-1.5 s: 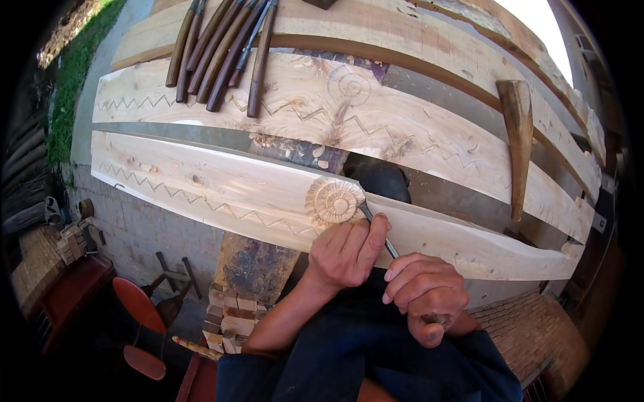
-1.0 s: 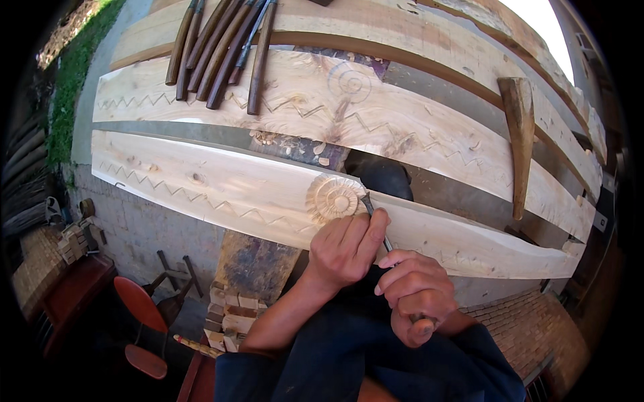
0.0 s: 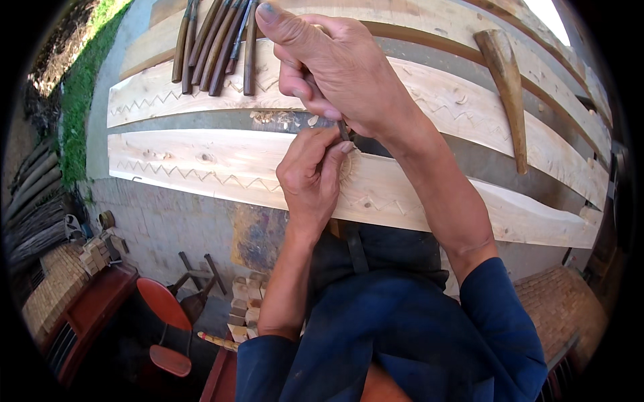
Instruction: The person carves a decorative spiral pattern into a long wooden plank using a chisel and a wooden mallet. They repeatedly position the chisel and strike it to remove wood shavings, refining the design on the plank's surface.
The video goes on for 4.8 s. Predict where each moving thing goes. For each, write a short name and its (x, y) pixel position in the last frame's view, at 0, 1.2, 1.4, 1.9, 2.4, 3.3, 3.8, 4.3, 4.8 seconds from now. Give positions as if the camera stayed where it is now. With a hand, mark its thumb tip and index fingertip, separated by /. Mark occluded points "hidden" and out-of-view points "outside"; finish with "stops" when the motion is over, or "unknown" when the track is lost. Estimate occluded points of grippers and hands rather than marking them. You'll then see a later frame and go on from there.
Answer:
wood-handled carving chisel: (332, 109) (328, 101) (331, 95) (426, 67) (412, 237) (411, 150) outside outside (415, 195)
left hand: (342, 143)/(341, 130) (347, 141)/(341, 131) (350, 143)/(343, 133) (314, 136)/(315, 126) (384, 211)/(384, 193) (302, 227)/(293, 219) (277, 263)/(266, 257) (291, 249)/(277, 242) (374, 182)/(369, 157)
right hand: (261, 14)/(289, 83) (250, 15)/(293, 80) (261, 17)/(300, 79) outside/(445, 12) (430, 303)/(426, 271) (412, 156)/(416, 139) outside (363, 4)/(365, 4) (425, 213)/(419, 195)

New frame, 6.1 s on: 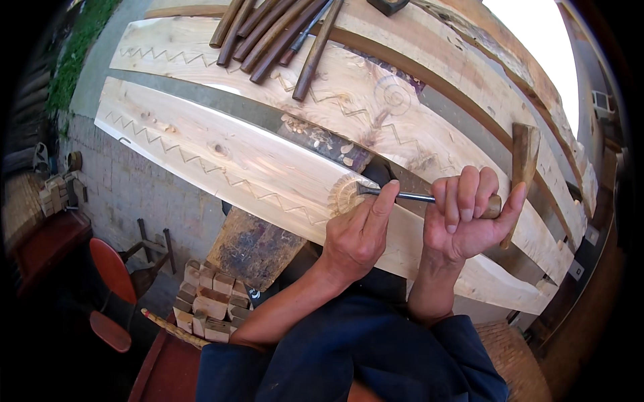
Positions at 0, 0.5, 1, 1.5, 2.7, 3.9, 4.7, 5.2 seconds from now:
wood-handled carving chisel: (431, 199) (428, 198) (426, 192) (309, 249) (314, 235) (316, 232) (313, 245) (315, 240)
left hand: (379, 204)/(392, 179) (380, 204)/(391, 179) (380, 204)/(391, 174) (356, 208)/(344, 198) (338, 209)/(329, 200) (337, 210)/(327, 200) (339, 219)/(326, 208) (342, 217)/(324, 206)
right hand: (526, 182)/(482, 215) (526, 183)/(481, 215) (518, 172)/(479, 207) (248, 331)/(301, 292) (228, 308)/(260, 283) (224, 304)/(256, 282) (227, 318)/(272, 296) (227, 311)/(274, 292)

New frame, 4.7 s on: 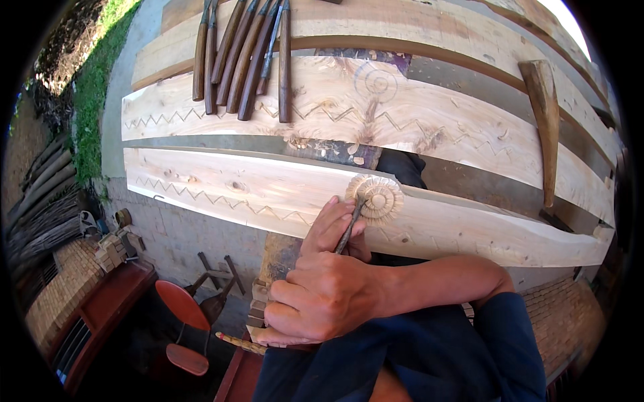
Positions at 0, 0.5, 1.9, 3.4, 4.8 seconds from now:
wood-handled carving chisel: (336, 253) (337, 248) (422, 179) (420, 167) (436, 158)
left hand: (361, 220)/(345, 213) (364, 218)/(345, 211) (401, 214)/(394, 201) (396, 212)/(395, 195) (400, 215)/(402, 200)
right hand: (266, 330)/(302, 306) (265, 324)/(304, 303) (533, 105)/(478, 149) (514, 86)/(473, 138) (518, 71)/(487, 121)

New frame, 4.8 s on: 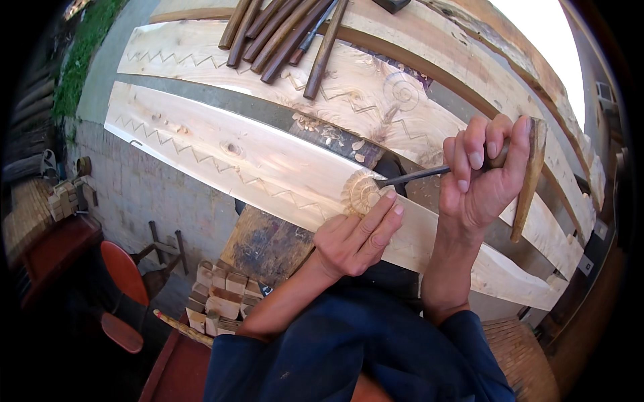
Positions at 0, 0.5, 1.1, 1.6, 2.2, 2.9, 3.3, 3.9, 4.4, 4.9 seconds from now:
wood-handled carving chisel: (445, 170) (439, 167) (412, 172) (332, 232) (328, 225) (329, 212) (339, 229) (443, 168) (437, 166) (430, 164)
left hand: (386, 219)/(397, 203) (381, 214)/(390, 198) (377, 214)/(379, 204) (356, 209)/(344, 189) (350, 209)/(339, 196) (346, 199)/(333, 191) (360, 213)/(346, 201) (370, 213)/(378, 202) (371, 211)/(378, 200) (375, 208)/(377, 198)
right hand: (530, 119)/(496, 150) (524, 117)/(488, 147) (473, 89)/(435, 141) (240, 313)/(280, 288) (240, 292)/(276, 268) (234, 277)/(276, 251) (239, 289)/(296, 274) (524, 119)/(490, 145) (519, 113)/(485, 141) (507, 96)/(465, 135)

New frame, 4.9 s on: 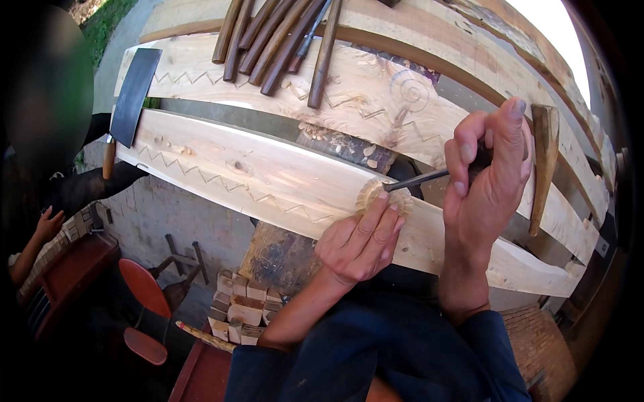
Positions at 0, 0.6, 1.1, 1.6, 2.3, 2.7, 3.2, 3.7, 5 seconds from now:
wood-handled carving chisel: (447, 173) (448, 169) (459, 172) (449, 171) (442, 173) (446, 174) (442, 172) (426, 174) (341, 234)
left hand: (392, 215)/(392, 205) (391, 214)/(393, 204) (391, 221)/(395, 213) (385, 219)/(390, 209) (388, 217)/(391, 208) (392, 218)/(392, 209) (393, 218)/(393, 208) (387, 219)/(389, 210) (361, 209)/(348, 198)
right hand: (524, 94)/(482, 139) (516, 95)/(486, 128) (540, 110)/(510, 145) (528, 105)/(497, 141) (525, 104)/(494, 142) (538, 110)/(503, 150) (532, 104)/(496, 141) (499, 90)/(469, 141) (254, 342)/(287, 291)

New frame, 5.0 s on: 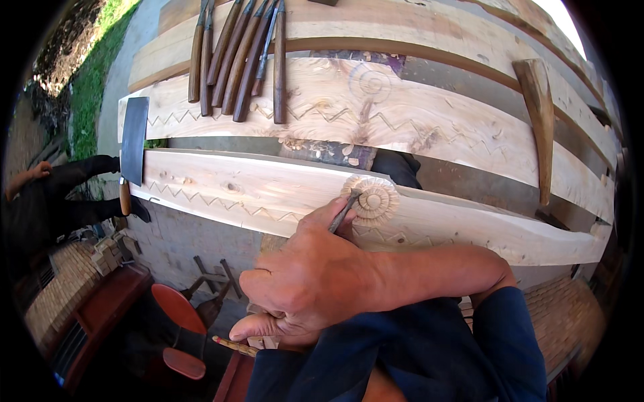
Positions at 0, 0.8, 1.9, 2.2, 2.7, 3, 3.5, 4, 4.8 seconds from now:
wood-handled carving chisel: (326, 235) (316, 232) (419, 150) (374, 150) (370, 148) (371, 145) (369, 148) stops
left hand: (348, 208)/(338, 198) (333, 207)/(332, 199) (312, 219)/(312, 219) (338, 183)/(335, 173) (327, 194)/(351, 171) (327, 194)/(351, 171) (328, 195)/(351, 173) (356, 177)/(355, 162) (353, 176)/(354, 164)
right hand: (249, 337)/(277, 292) (234, 303)/(267, 275) (472, 22)/(456, 89) (396, 13)/(389, 90) (368, 8)/(365, 98) (369, 7)/(366, 93) (358, 13)/(368, 116) (336, 2)/(360, 112) (330, 15)/(356, 113)

